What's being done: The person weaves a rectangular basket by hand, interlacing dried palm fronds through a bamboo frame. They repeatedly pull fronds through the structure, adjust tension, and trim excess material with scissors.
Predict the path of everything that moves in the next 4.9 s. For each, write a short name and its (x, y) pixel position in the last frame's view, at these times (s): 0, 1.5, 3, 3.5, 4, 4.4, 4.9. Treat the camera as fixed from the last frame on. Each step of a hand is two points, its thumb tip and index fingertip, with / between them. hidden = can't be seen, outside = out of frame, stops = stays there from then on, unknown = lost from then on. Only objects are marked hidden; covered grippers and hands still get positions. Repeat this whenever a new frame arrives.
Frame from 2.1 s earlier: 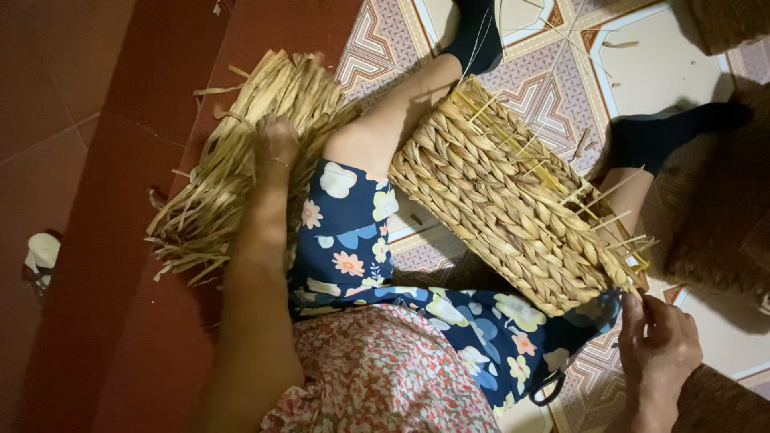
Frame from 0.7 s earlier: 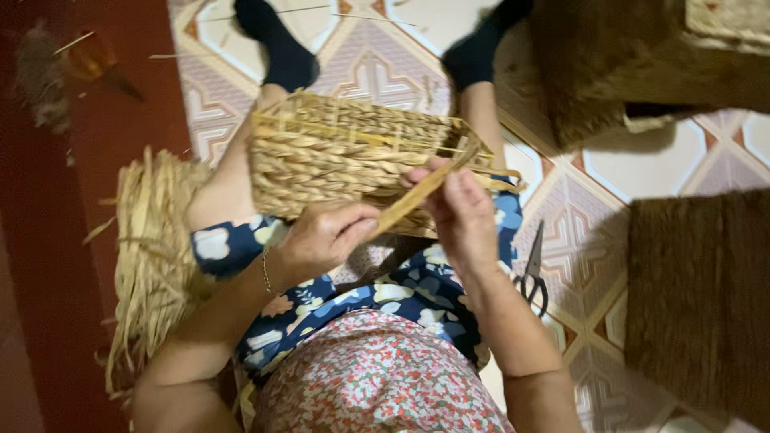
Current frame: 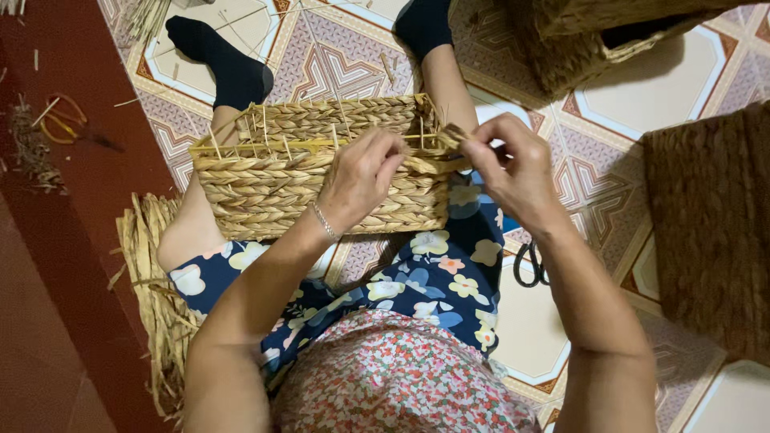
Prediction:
long dried palm frond strip: (433, 156) (422, 178) (441, 155) (452, 175) (479, 180) (446, 217) (434, 202)
left hand: (396, 158)/(395, 149) (404, 148)/(400, 134) (418, 167)/(417, 160) (415, 141)/(414, 130) (416, 143)/(410, 140) (415, 152)/(422, 141) (425, 147)/(417, 135)
right hand: (469, 143)/(474, 149) (430, 162)/(442, 159) (440, 154)/(451, 138) (461, 158)/(467, 148) (552, 212)/(557, 206) (474, 180)/(474, 170) (435, 181)/(436, 153)

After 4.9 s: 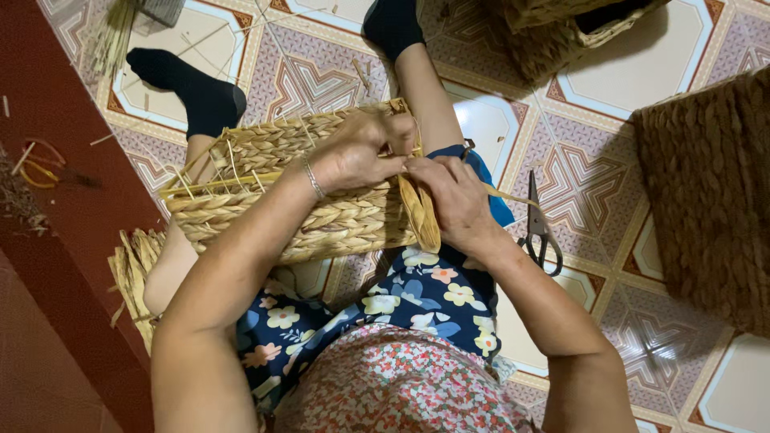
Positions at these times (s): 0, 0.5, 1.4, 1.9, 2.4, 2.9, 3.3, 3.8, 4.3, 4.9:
rectangular woven basket with yellow frame: (298, 186) (298, 186) (303, 186) (307, 187) (308, 185) (314, 190) (291, 187) (297, 188) stops
long dried palm frond strip: (423, 216) (432, 211) (437, 179) (442, 146) (466, 143) (520, 145) (530, 145) (497, 146) (497, 158) (486, 148)
left hand: (408, 161)/(399, 149) (402, 155)/(410, 134) (411, 192)/(429, 157) (418, 190)/(421, 166) (406, 172)/(427, 149) (414, 147)/(417, 109) (404, 188)/(410, 162) (399, 146)/(407, 130) (393, 159)/(397, 121) (420, 143)/(418, 113)
right hand: (423, 195)/(418, 169) (424, 157)/(416, 154) (449, 135)/(453, 137) (474, 109)/(482, 112) (520, 110)/(529, 127) (586, 120)/(590, 108) (588, 135)/(594, 123) (452, 173)/(453, 152) (427, 198)/(436, 157) (426, 144)/(423, 146)

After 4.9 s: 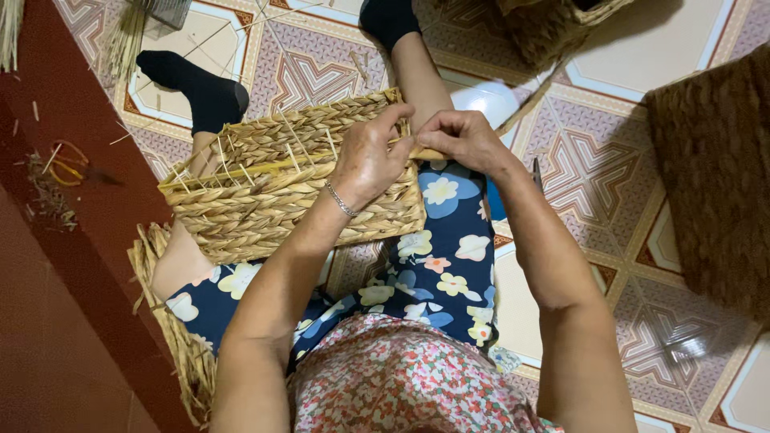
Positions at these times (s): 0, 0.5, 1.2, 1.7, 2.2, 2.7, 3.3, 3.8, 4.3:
rectangular woven basket with yellow frame: (295, 180) (352, 197) (305, 219) (317, 212) (318, 208) (337, 197) (339, 203) (305, 211) (295, 204)
long dried palm frond strip: (481, 142) (331, 218) (277, 250) (291, 252) (294, 248) (321, 236) (403, 292) (285, 213) (337, 246)
left hand: (413, 136)/(411, 106) (292, 186)/(287, 142) (251, 210)/(268, 187) (280, 211)/(262, 197) (271, 200)/(256, 192) (292, 195)/(301, 168) (294, 195)/(297, 185) (274, 213)/(283, 183) (292, 196)/(317, 175)
right hand: (423, 138)/(420, 140) (363, 220)/(358, 205) (273, 224)/(272, 214) (280, 198)/(286, 189) (309, 214)/(320, 210) (352, 279)/(347, 252) (427, 256)/(437, 261) (284, 242)/(259, 231) (289, 233)/(269, 226)

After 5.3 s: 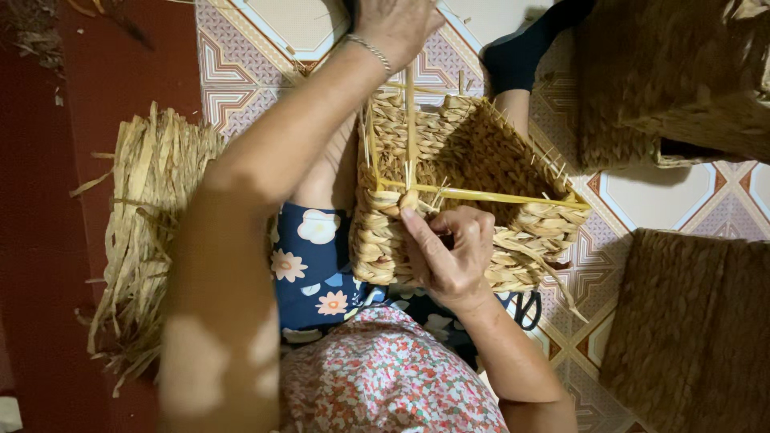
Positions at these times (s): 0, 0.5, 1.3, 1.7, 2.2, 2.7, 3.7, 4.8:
rectangular woven basket with yellow frame: (460, 192) (460, 196) (463, 202) (469, 209) (480, 213) (490, 209) (477, 208) (473, 203)
long dried palm frond strip: (410, 114) (404, 184) (473, 201) (475, 217) (493, 239) (481, 350) (300, 186) (367, 239)
left hand: (448, 3)/(420, 23) (423, 178)/(374, 147) (505, 182)/(505, 163) (538, 118)/(531, 134) (430, 237)/(443, 220) (476, 272)/(490, 229) (334, 176)/(378, 187) (464, 177)/(480, 175)
right hand: (418, 226)/(406, 209) (426, 238)/(420, 226) (487, 228)/(485, 222) (500, 213)/(512, 208) (510, 274)/(540, 250) outside/(466, 410) (495, 190)/(519, 194) (502, 216)/(538, 206)

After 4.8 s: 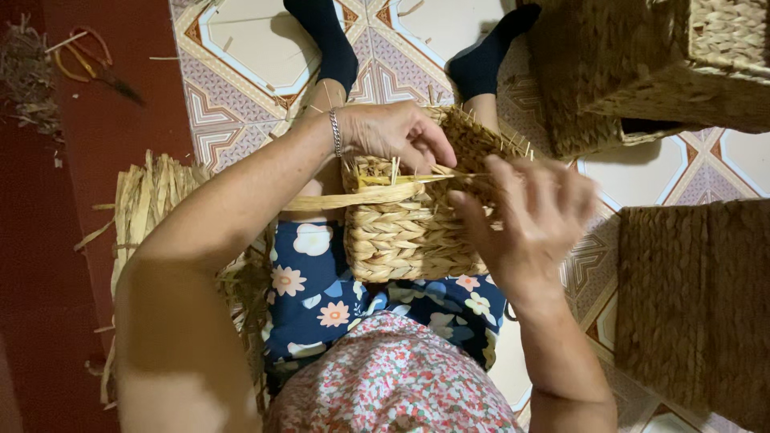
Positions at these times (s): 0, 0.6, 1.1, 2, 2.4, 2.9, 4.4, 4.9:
rectangular woven basket with yellow frame: (439, 195) (440, 197) (435, 196) (437, 191) (438, 193) (439, 195) (454, 203) (455, 206)
long dried palm frond strip: (331, 201) (331, 201) (331, 201) (331, 201) (331, 201) (331, 201) (256, 240) (268, 271)
left hand: (425, 172)/(441, 170) (405, 106)/(402, 100) unknown
right hand: (458, 194)/(485, 177) (406, 211)/(429, 166) (410, 206)/(409, 175) (404, 204)/(401, 177) (405, 214)/(396, 198) (409, 219)/(395, 199) (405, 221)/(405, 202) (409, 215)/(430, 186)

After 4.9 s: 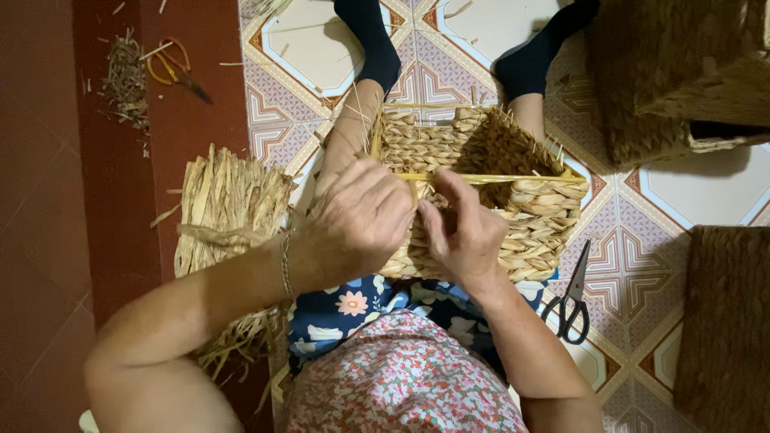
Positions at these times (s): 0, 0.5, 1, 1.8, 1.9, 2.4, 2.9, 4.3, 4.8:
rectangular woven basket with yellow frame: (469, 192) (466, 193) (464, 190) (444, 183) (444, 184) (443, 179) (441, 184) (437, 175) (438, 172)
long dried palm frond strip: (277, 235) (321, 225) (354, 217) (365, 126) (361, 82) (290, 147) (364, 183) (272, 187) (275, 196)
left hand: (404, 193)/(400, 193) (438, 84)/(460, 71) (333, 206)/(353, 196) (374, 171)/(383, 149) (394, 151)/(400, 140) (394, 210)/(400, 192) (348, 186)/(345, 181) (370, 189)/(374, 175) (361, 198)/(371, 179)
right hand: (422, 199)/(443, 169) (432, 201)/(451, 171) (431, 199)/(440, 193) (414, 172)/(410, 159) (419, 172)/(413, 158) (407, 169)/(397, 158) (407, 156)/(419, 151) (398, 205)/(388, 187) (393, 202)/(385, 190)

